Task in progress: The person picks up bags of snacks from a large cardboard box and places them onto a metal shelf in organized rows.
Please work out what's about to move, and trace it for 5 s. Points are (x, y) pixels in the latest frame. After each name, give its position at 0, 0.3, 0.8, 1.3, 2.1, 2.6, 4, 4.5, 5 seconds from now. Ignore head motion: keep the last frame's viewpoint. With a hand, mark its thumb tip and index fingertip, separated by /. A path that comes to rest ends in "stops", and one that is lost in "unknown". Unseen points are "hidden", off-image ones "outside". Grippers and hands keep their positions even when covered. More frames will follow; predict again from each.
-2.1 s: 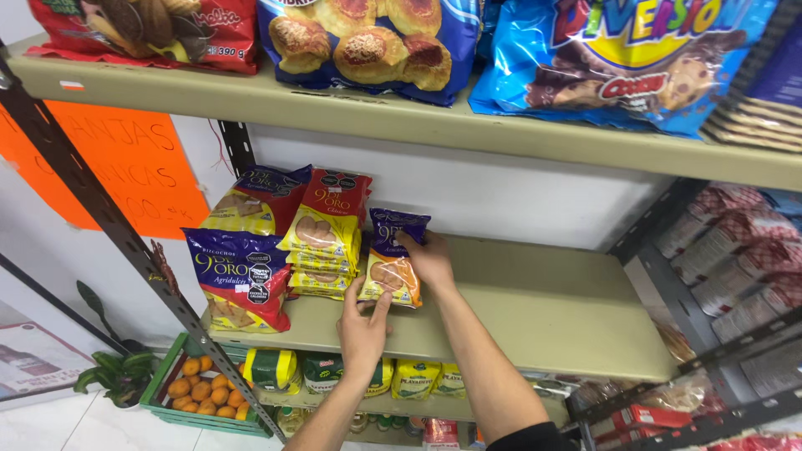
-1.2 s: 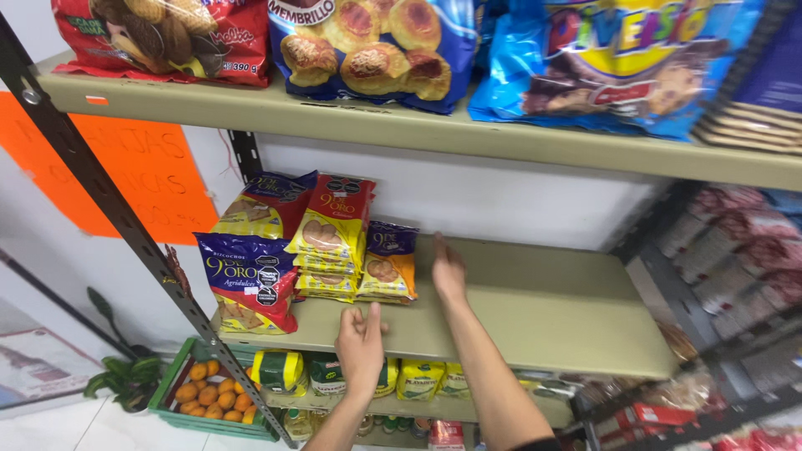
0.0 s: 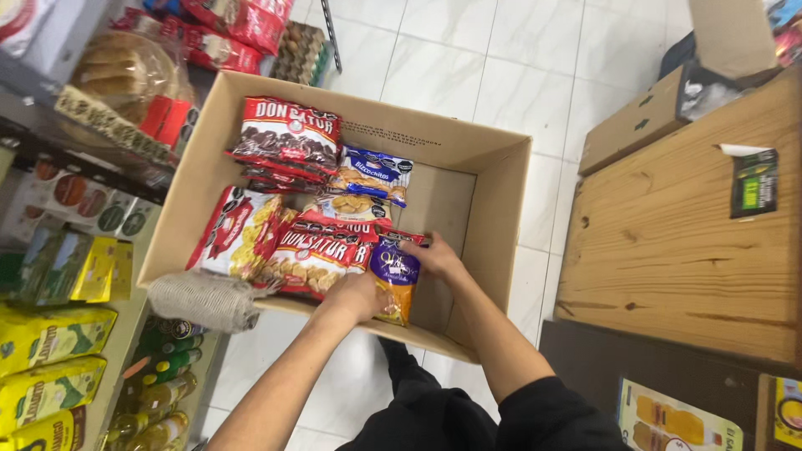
purple and orange 9 de Oro biscuit bag: (393, 277) (399, 268) (410, 249) (407, 89) (61, 62) outside outside outside outside
left hand: (391, 294)/(376, 293) (395, 300)/(371, 274) (399, 273)/(386, 271) (407, 140)/(370, 110) (106, 154)/(69, 121) outside outside outside outside
right hand: (393, 244)/(417, 238) (403, 247)/(410, 244) (415, 225)/(421, 225) (416, 47)/(424, 25) outside unknown

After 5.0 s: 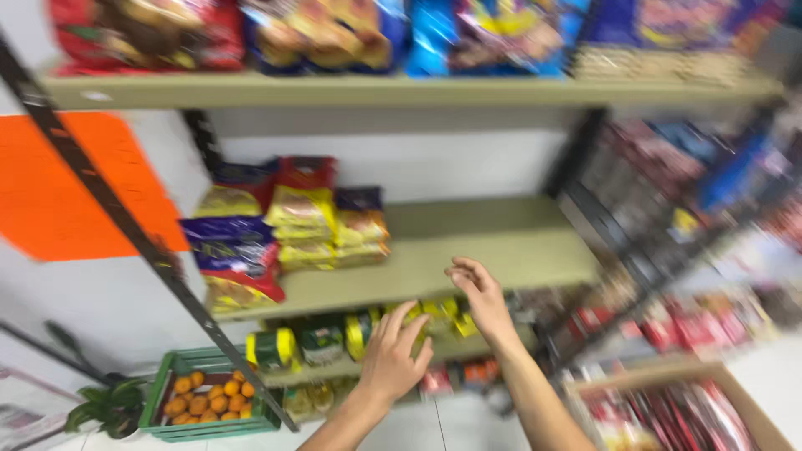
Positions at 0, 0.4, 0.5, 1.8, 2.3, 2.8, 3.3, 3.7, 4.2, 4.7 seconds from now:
purple and orange 9 de Oro biscuit bag: outside outside outside outside outside outside outside (659, 428) (402, 356) (367, 270)
left hand: (426, 339)/(427, 316) outside outside outside outside outside outside outside/(610, 418) (406, 393)/(382, 359) (370, 294)/(346, 282)
right hand: (456, 276)/(454, 263) outside outside outside outside outside outside (654, 400)/(662, 381) (398, 334)/(407, 320) (367, 256)/(384, 232)

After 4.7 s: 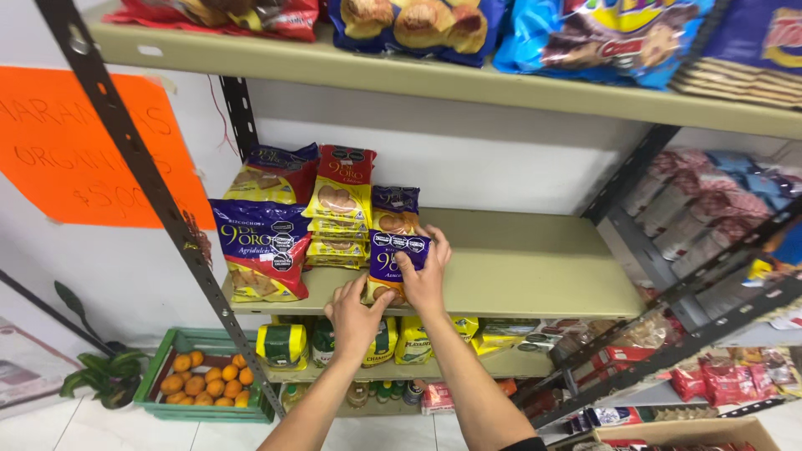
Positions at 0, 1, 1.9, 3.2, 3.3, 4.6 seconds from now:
left hand: (393, 291)/(368, 276) (385, 281)/(373, 268) (379, 267)/(375, 262) outside/(493, 422) outside outside
right hand: (396, 251)/(416, 228) (392, 248)/(414, 224) (399, 244)/(420, 222) outside outside outside

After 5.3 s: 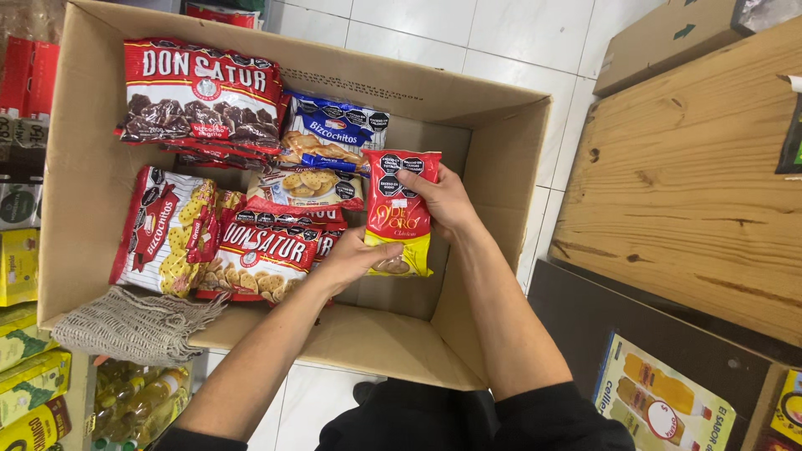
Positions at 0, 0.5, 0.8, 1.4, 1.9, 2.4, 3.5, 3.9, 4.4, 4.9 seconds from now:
red and yellow 9 de Oro biscuit bag: (400, 213) (376, 226) (215, 372) outside outside outside outside outside outside outside
left hand: (407, 252)/(401, 237) (384, 272)/(375, 248) (270, 399)/(254, 371) outside outside outside outside outside outside outside
right hand: (395, 176)/(404, 167) (357, 188)/(370, 178) (157, 341)/(179, 298) outside outside outside outside outside outside outside

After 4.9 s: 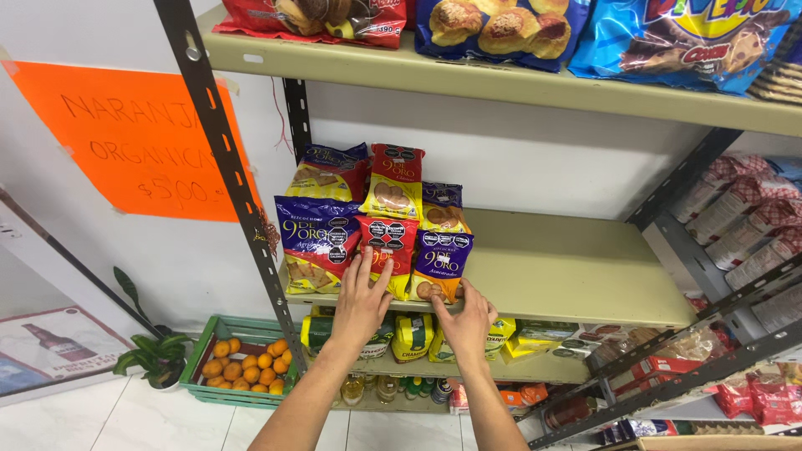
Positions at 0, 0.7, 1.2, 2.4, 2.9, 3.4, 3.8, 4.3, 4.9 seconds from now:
left hand: (389, 297)/(392, 261) (403, 288)/(397, 235) (414, 318)/(398, 267) outside outside outside outside outside outside
right hand: (434, 297)/(461, 280) (429, 299)/(465, 271) (440, 347)/(480, 315) outside outside outside outside outside outside

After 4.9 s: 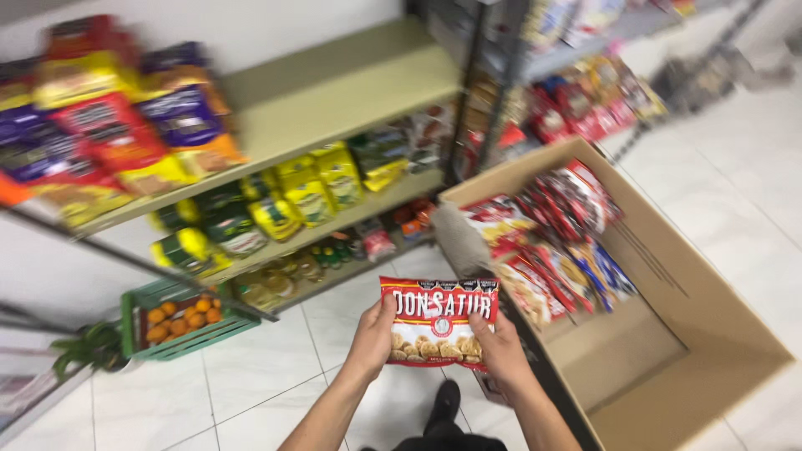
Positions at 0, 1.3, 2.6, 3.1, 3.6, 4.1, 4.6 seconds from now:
red and white Don Satur biscuit bag: (439, 322) (269, 90) (259, 92) (259, 92) hidden hidden hidden
red and white Don Satur biscuit bag: (529, 291) (529, 291) (529, 291) (529, 291) (525, 285) (543, 291) (582, 293)
left hand: (392, 295)/(411, 300) (276, 109)/(258, 100) (317, 213)/(285, 180) (475, 276)/(473, 239) (518, 280)/(497, 263) (544, 289)/(527, 270) (557, 261)/(560, 263)
right hand: (473, 315)/(463, 312) (275, 112)/(276, 85) (260, 142)/(257, 106) (566, 268)/(562, 266) (533, 291)/(539, 314) (551, 306)/(551, 304) (617, 308)/(608, 304)

